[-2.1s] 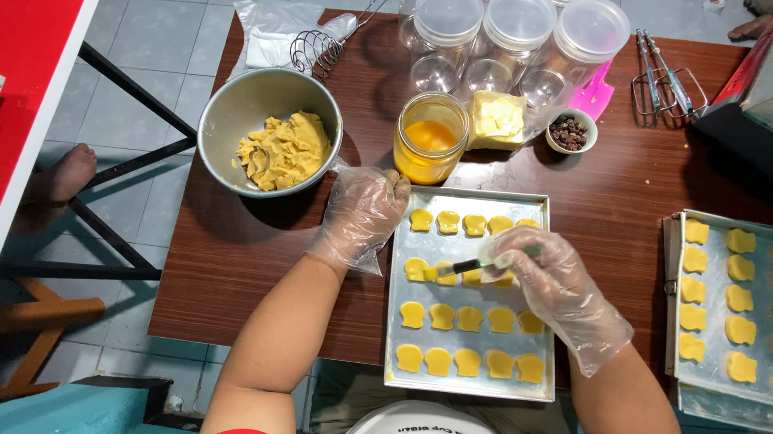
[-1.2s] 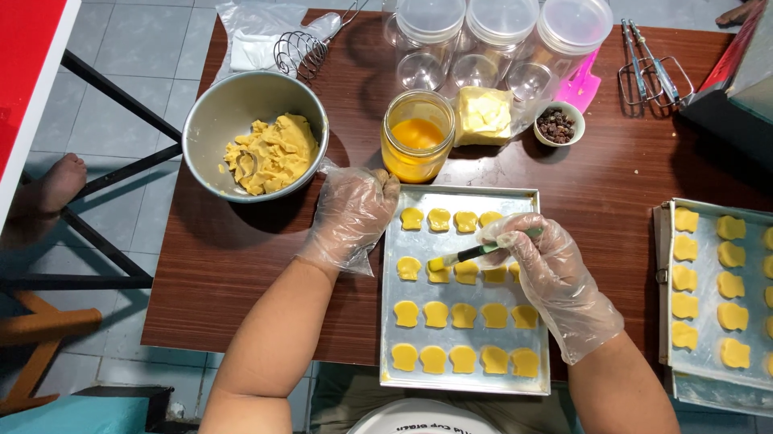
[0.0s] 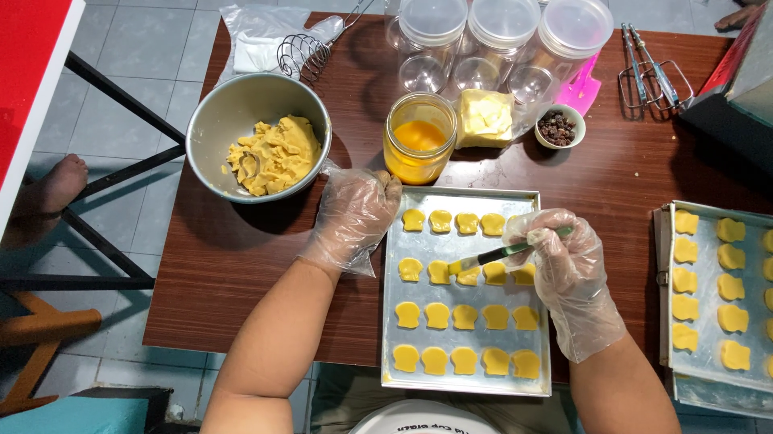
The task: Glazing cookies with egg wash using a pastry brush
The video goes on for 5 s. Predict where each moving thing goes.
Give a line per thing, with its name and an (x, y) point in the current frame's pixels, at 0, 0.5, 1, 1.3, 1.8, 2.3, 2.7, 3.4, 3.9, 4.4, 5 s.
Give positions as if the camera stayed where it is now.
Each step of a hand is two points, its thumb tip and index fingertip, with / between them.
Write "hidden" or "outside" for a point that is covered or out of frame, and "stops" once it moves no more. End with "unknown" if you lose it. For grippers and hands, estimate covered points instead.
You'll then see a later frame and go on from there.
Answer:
green-handled pastry brush: (508, 250) (498, 251) (485, 253) (510, 249) (499, 258) (529, 223) (525, 240) (528, 242) (515, 247) (516, 249) (515, 254)
right hand: (534, 230)/(535, 231) (519, 231)/(523, 236) (503, 240)/(502, 241) (532, 232)/(533, 234) (515, 239)/(513, 242) (576, 213)/(567, 209) (540, 213)/(541, 208) (536, 216)/(548, 212) (519, 227)/(530, 221) (519, 223)/(531, 216) (520, 231)/(529, 225)

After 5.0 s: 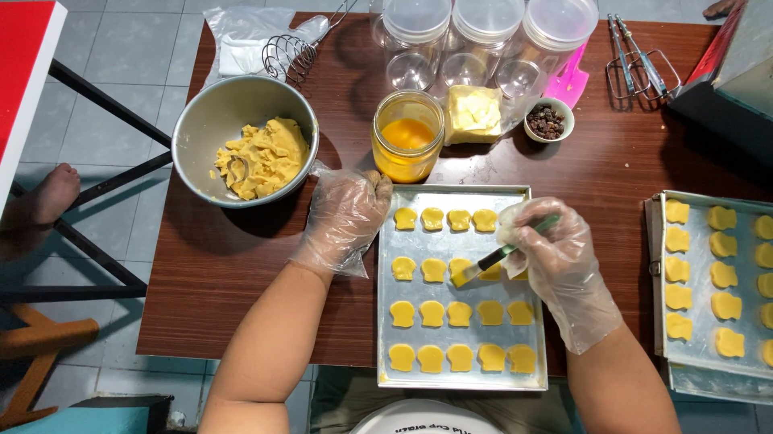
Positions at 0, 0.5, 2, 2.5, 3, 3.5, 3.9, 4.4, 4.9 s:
green-handled pastry brush: (506, 250) (520, 247) (558, 234) (542, 237) (534, 241) (543, 241) (555, 240) (552, 241) (584, 221)
right hand: (510, 226)/(519, 219) (527, 221)/(535, 216) (573, 217)/(583, 207) (552, 219)/(564, 209) (538, 219)/(546, 213) (549, 219)/(563, 215) (563, 217)/(573, 212) (557, 224)/(568, 212) (627, 200)/(627, 198)

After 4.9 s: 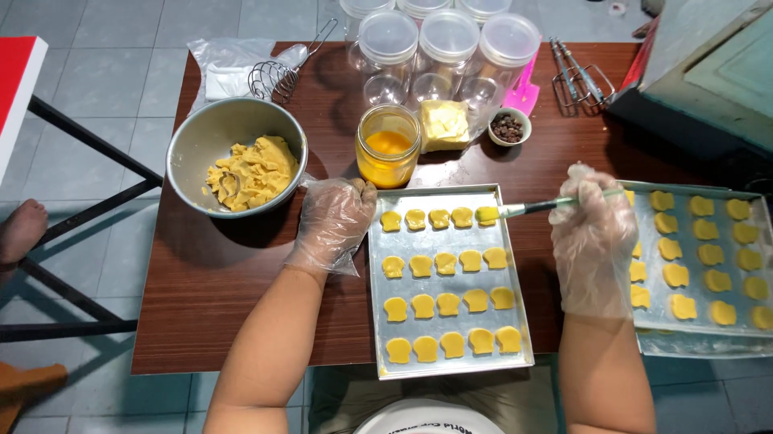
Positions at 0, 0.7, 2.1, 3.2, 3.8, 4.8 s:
green-handled pastry brush: (551, 205) (545, 267) (537, 289) (535, 300) (544, 303) (513, 211)
right hand: (583, 183)/(583, 182) (574, 257)/(572, 261) (550, 304)/(554, 298) (554, 309)/(553, 305) (560, 316)/(563, 308) (545, 224)/(543, 211)

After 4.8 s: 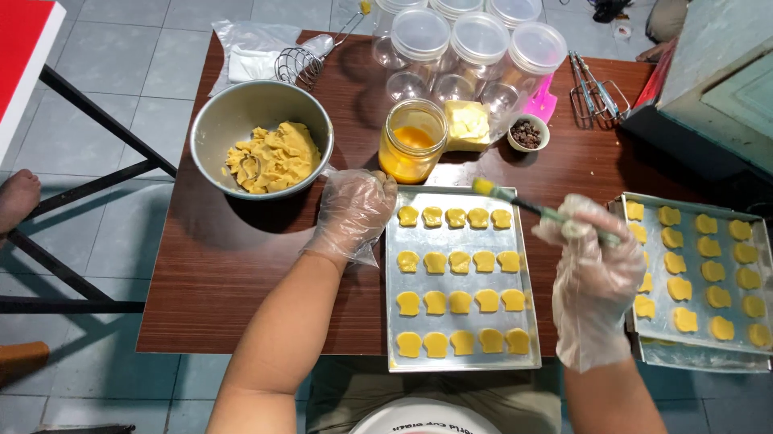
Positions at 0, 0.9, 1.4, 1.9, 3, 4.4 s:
green-handled pastry brush: (543, 212) (445, 130) (454, 119) (458, 119) (499, 146) (461, 317)
right hand: (575, 227)/(574, 213) (452, 110)/(449, 96) (463, 96)/(464, 88) (470, 95)/(472, 92) (536, 137)/(539, 131) (495, 329)/(483, 327)

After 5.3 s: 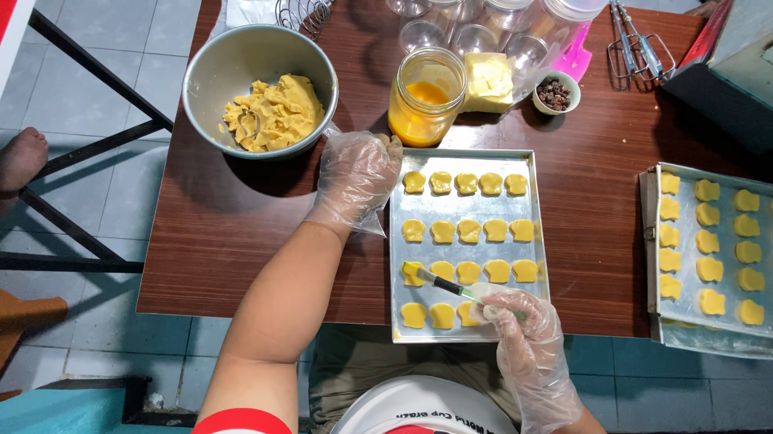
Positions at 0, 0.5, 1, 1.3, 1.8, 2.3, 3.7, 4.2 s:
green-handled pastry brush: (464, 292) (478, 297) (491, 295) (468, 302) (481, 305) (515, 301) (516, 291) (515, 288)
right hand: (496, 307)/(484, 302) (518, 313)/(507, 310) (532, 313)/(520, 311) (509, 317)/(491, 316) (525, 320)/(509, 320) (561, 320)/(555, 318) (557, 304)/(549, 309) (554, 300)/(544, 301)

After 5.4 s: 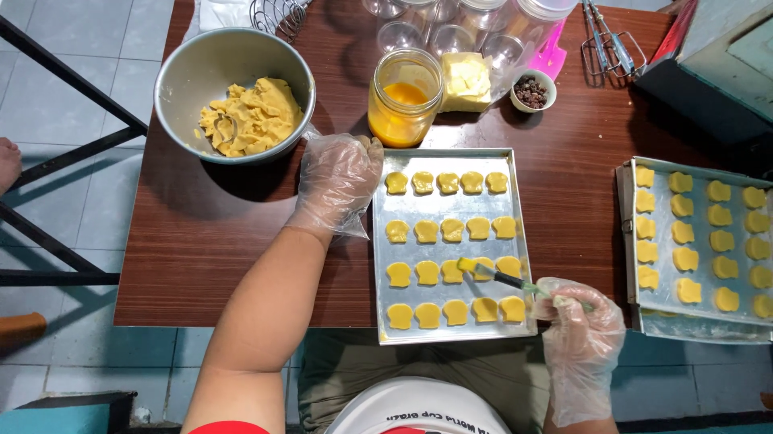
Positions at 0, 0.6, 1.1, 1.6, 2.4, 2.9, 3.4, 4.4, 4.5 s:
green-handled pastry brush: (524, 286) (524, 288) (513, 292) (511, 298) (562, 294) (536, 284) (536, 289) (562, 299) (542, 299)
right hand: (565, 299)/(558, 300) (563, 302)/(555, 302) (551, 304)/(547, 305) (551, 309)/(541, 313) (606, 307)/(601, 309) (576, 296)/(570, 297) (575, 301)/(571, 303) (605, 315)/(603, 314) (583, 314)/(580, 316)

